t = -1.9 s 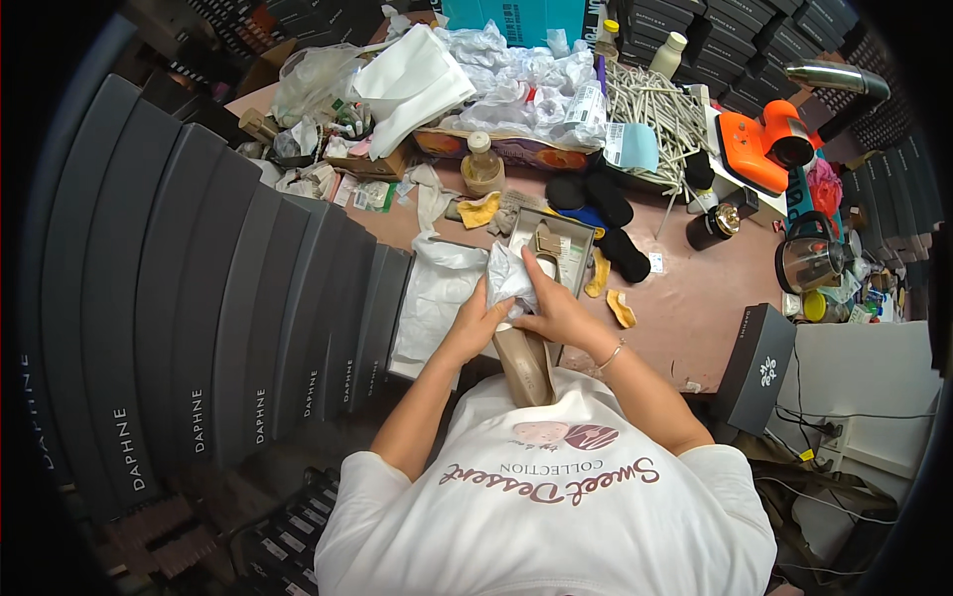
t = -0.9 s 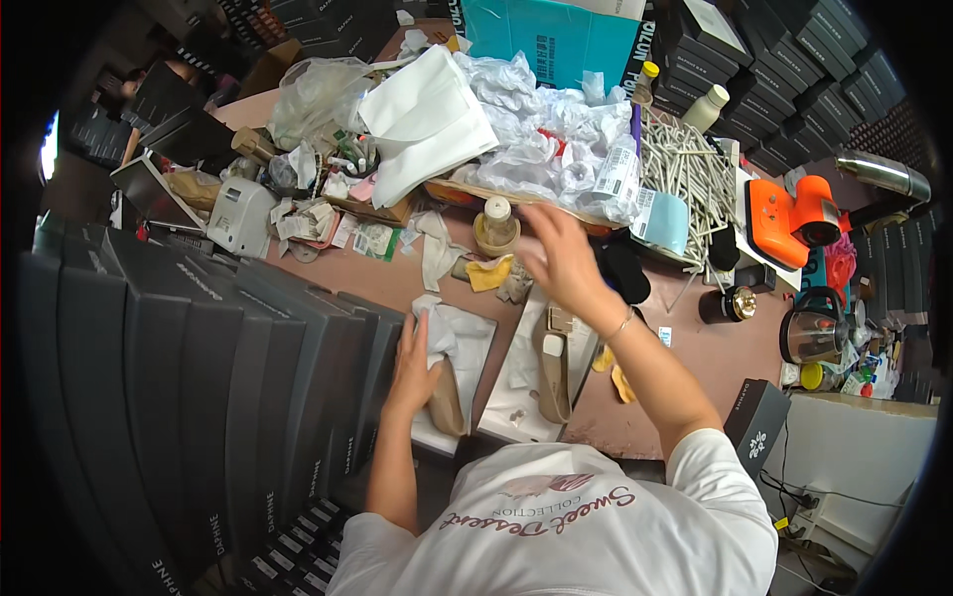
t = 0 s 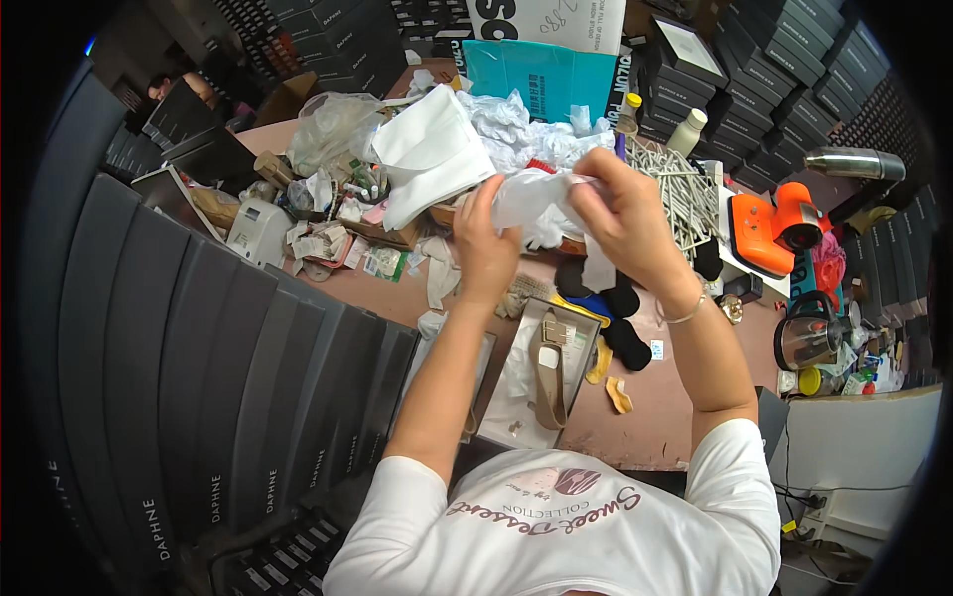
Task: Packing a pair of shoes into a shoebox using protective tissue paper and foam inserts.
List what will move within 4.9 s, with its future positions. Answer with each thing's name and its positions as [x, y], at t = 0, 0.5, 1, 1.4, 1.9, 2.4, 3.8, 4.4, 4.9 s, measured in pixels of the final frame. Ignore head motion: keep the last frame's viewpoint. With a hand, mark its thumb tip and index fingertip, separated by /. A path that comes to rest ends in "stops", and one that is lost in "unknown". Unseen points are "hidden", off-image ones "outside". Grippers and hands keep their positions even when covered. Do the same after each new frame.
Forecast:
beige high-heeled shoe: [549, 372] [549, 372] [549, 372] [549, 372] [549, 372] [549, 372] [533, 398] [511, 488] [504, 485]
translucent tissue paper sheet: [543, 204] [548, 409] [531, 423] [546, 417] [542, 415] [533, 405] [619, 347] [540, 405] [516, 408]
left hand: [517, 216]/[498, 179] [466, 406]/[466, 392] [431, 396]/[429, 387] [444, 405]/[446, 387] [406, 366]/[441, 392] [447, 402]/[471, 378] [510, 408]/[524, 389] [523, 417]/[533, 406] [508, 453]/[517, 423]
right hand: [574, 190]/[577, 191] [629, 391]/[634, 384] [630, 399]/[633, 390] [650, 395]/[653, 381] [663, 416]/[656, 405] [622, 402]/[620, 362] [634, 360]/[629, 332] [570, 426]/[556, 409] [572, 426]/[558, 414]

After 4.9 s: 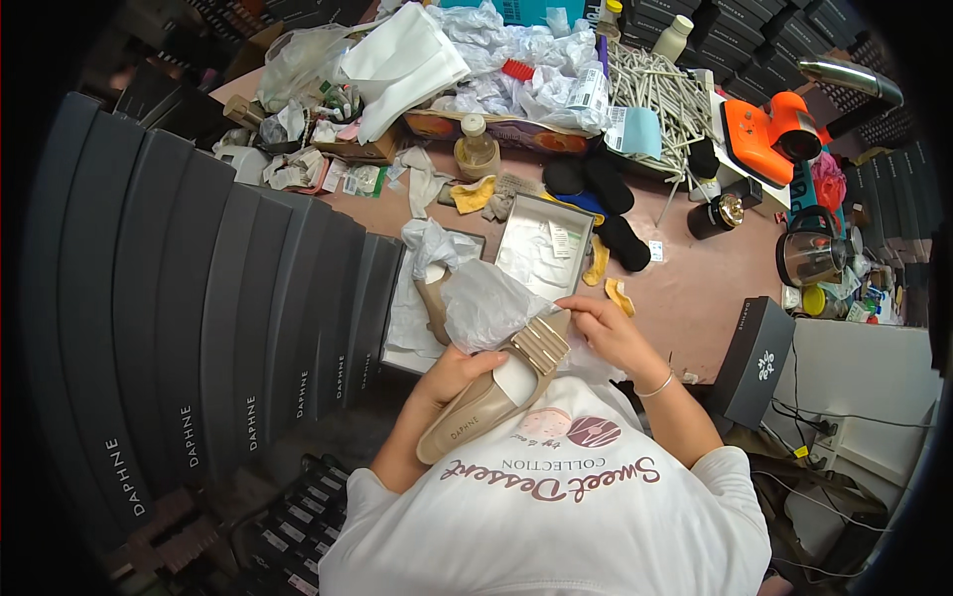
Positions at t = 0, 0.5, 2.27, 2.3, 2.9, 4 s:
beige high-heeled shoe: [499, 387] [490, 376] [489, 372] [491, 371] [496, 345] [540, 319]
translucent tissue paper sheet: [509, 310] [508, 348] [520, 320] [522, 319] [540, 307] [567, 269]
left hand: [503, 355]/[511, 323] [499, 326]/[509, 300] [502, 325]/[506, 295] [500, 324]/[504, 294] [496, 315]/[500, 270] [528, 302]/[531, 257]
right hand: [570, 323]/[554, 311] [588, 318]/[554, 293] [532, 362]/[528, 355] [532, 368]/[528, 361] [565, 286]/[567, 280] [605, 228]/[611, 226]

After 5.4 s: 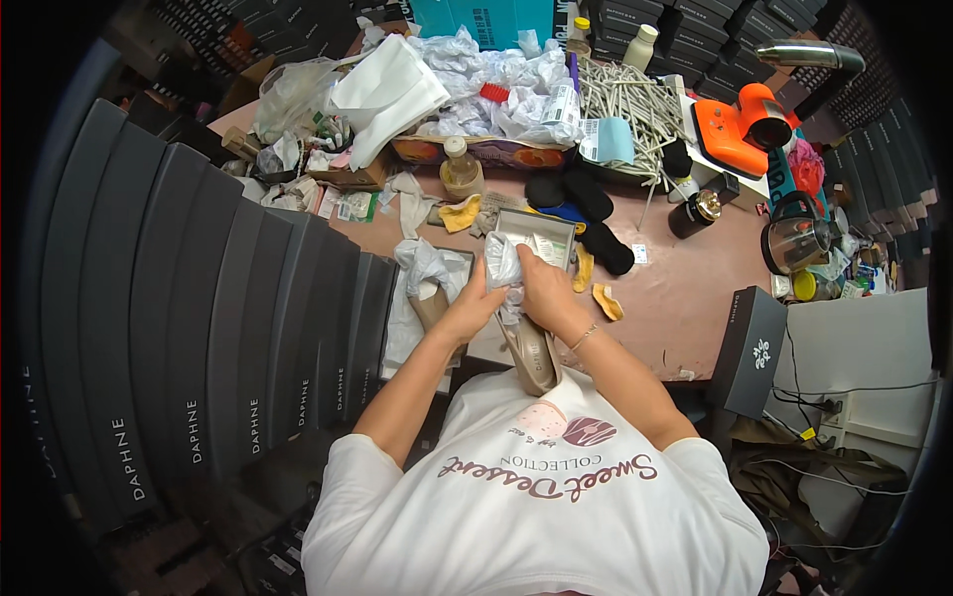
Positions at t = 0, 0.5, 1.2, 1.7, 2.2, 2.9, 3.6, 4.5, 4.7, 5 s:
beige high-heeled shoe: [429, 298] [429, 298] [429, 298] [429, 298] [427, 311] [516, 356] [558, 358] [578, 338] [581, 346] [566, 366]
beige high-heeled shoe: [521, 325] [512, 329] [514, 338] [507, 331] [515, 313] [579, 346] [616, 353] [666, 328] stops
translucent tissue paper sheet: [423, 264] [423, 264] [423, 264] [423, 264] [426, 267] [519, 303] [560, 303] [578, 288] [573, 296] [543, 321]
translucent tissue paper sheet: [503, 265] [497, 271] [495, 279] [495, 275] [518, 271] [573, 291] [612, 293] [663, 296] stops
white fabric shoe bag: [405, 325] [405, 325] [405, 325] [405, 325] [405, 325] [405, 325] [405, 325] [438, 311] [438, 305] [429, 303]
left hand: [506, 295]/[496, 249] [502, 299]/[488, 252] [500, 300]/[488, 267] [496, 292]/[459, 248] [421, 324]/[415, 309] [524, 352]/[543, 366] [561, 353]/[586, 365] [427, 283]/[424, 258] [433, 262]/[430, 236] [399, 353]/[407, 334]
right hand: [521, 298]/[522, 254] [523, 298]/[520, 267] [523, 308]/[518, 270] [519, 325]/[524, 273] [519, 332]/[526, 315] [580, 358]/[548, 362] [619, 384]/[602, 367] [588, 402]/[587, 362] [611, 403]/[586, 369] [616, 407]/[582, 385]

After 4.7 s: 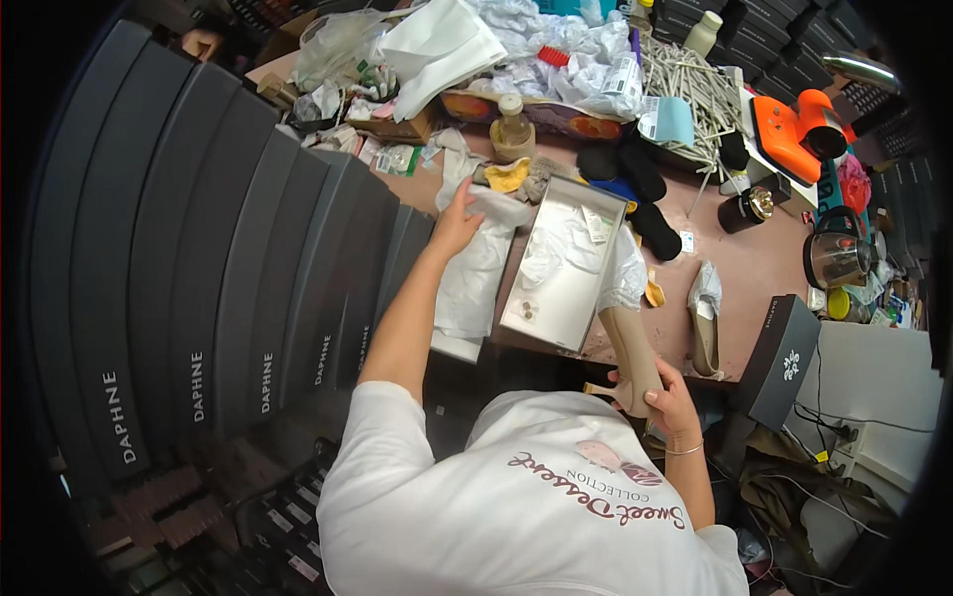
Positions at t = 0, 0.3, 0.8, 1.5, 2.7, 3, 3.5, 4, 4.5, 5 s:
beige high-heeled shoe: [627, 328] [609, 347] [528, 421] [510, 425] [525, 372] [552, 351] [524, 296] [644, 347] [673, 293] [548, 281]
translucent tissue paper sheet: [624, 273] [589, 299] [480, 383] [458, 394] hidden hidden hidden hidden hidden hidden
white fabric shoe bag: [475, 265] [465, 263] [464, 269] [451, 293] [512, 359] [546, 365] [515, 287] [637, 345] [672, 291] [560, 283]
white fabric shoe bag: [554, 253] [554, 253] [554, 253] [554, 253] [554, 253] [554, 253] [554, 253] [554, 253] [524, 171] [520, 247]
left hand: [474, 220]/[473, 193] [426, 311]/[438, 293] [441, 308]/[440, 304] [437, 330]/[435, 327] [515, 432]/[540, 426] [529, 475]/[562, 477] [489, 315]/[494, 295] [594, 373]/[622, 314] [509, 159]/[510, 150] [508, 217]/[522, 225]
right hand: [649, 393]/[626, 353] [654, 398]/[619, 369] [587, 447]/[556, 417] [571, 437]/[538, 419] [535, 383]/[524, 353] [543, 352]/[547, 320] [509, 364]/[506, 328] [655, 336]/[630, 329] [692, 301]/[675, 274] [534, 292]/[542, 251]

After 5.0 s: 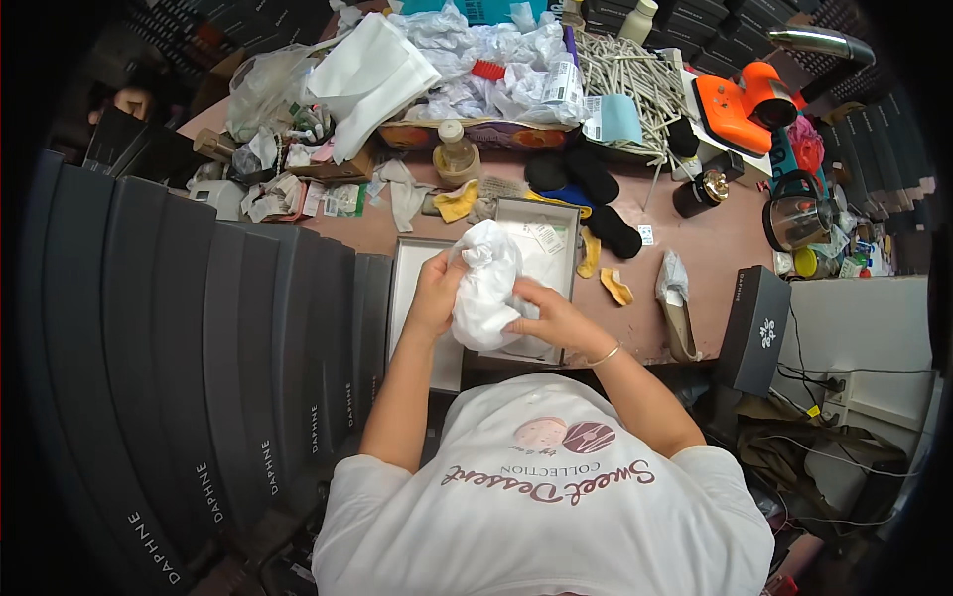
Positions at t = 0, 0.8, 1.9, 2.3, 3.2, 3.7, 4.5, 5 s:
white fabric shoe bag: [529, 305] [548, 323] stops
white fabric shoe bag: [484, 283] [483, 285] [492, 308] [522, 266] [515, 266] [498, 269] [492, 273] [498, 268]
black thermos cup: [695, 197] [695, 197] [695, 197] [695, 197] [695, 197] [698, 190] [743, 183] [743, 184]
shiny metal thermos lid: [712, 185] [703, 182] [692, 204] [713, 199] [713, 199] [713, 199] [713, 199] [735, 202]
left hand: [466, 251]/[481, 256] [437, 264]/[438, 273] [453, 282]/[451, 291] [472, 229]/[490, 224] [491, 332]/[473, 311] [480, 332]/[462, 318] [469, 333]/[456, 323] [466, 326]/[455, 320]
right hand: [506, 320]/[506, 278] [703, 180]/[707, 174] [705, 204]/[703, 199] [598, 300]/[600, 237] [701, 231]/[713, 223] [684, 203]/[709, 178] [734, 195]/[748, 191] [736, 211]/[733, 207]

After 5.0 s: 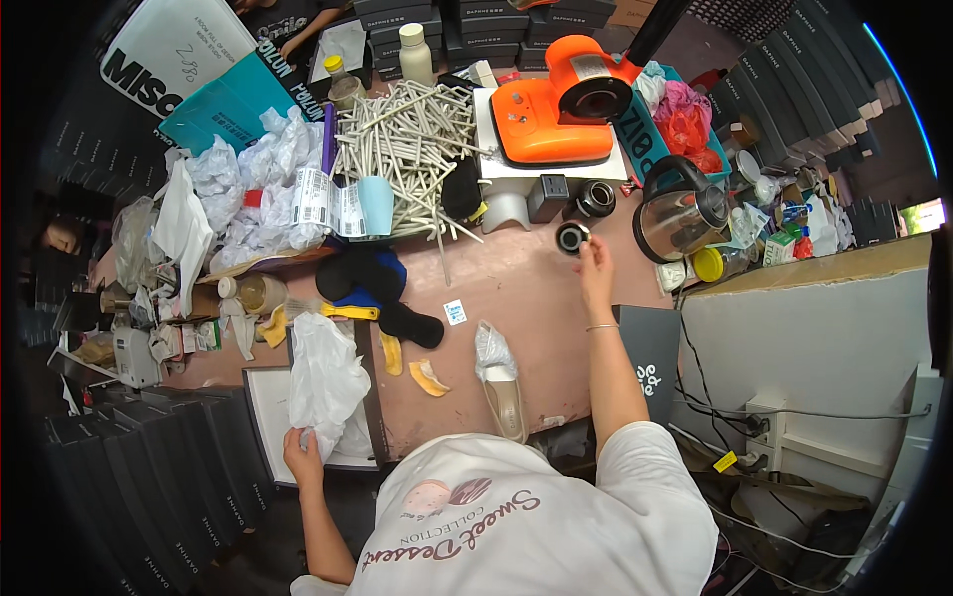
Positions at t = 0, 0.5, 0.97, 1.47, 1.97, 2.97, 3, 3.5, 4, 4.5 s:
beige high-heeled shoe: [500, 383] [500, 383] [500, 383] [500, 383] [500, 383] [500, 383] [500, 383] [430, 514] [367, 522] [374, 534]
translucent tissue paper sheet: [493, 350] [493, 350] [493, 350] [493, 350] [493, 350] [493, 350] [493, 350] [396, 469] hidden hidden
white fabric shoe bag: [325, 378] [327, 381] [329, 380] [342, 365] [330, 415] [315, 439] [318, 439] [327, 451] [323, 500] [358, 545]
shiny metal thermos lid: [572, 238] [605, 181] [608, 185] stops
left hand: [311, 434]/[303, 429] [311, 431]/[303, 425] [314, 430]/[306, 426] [317, 409]/[309, 396] [284, 423]/[283, 416] [302, 448]/[297, 423] [302, 446]/[299, 423] [308, 435]/[306, 426] [302, 502]/[300, 493] outside
right hand: [584, 243]/[582, 237] [601, 196]/[604, 180] [606, 209]/[608, 198] [397, 425]/[382, 386] [379, 385]/[389, 360] [341, 454]/[349, 435] [344, 461]/[349, 436] [485, 540]/[455, 504] [407, 526]/[383, 517] [377, 546]/[374, 520]

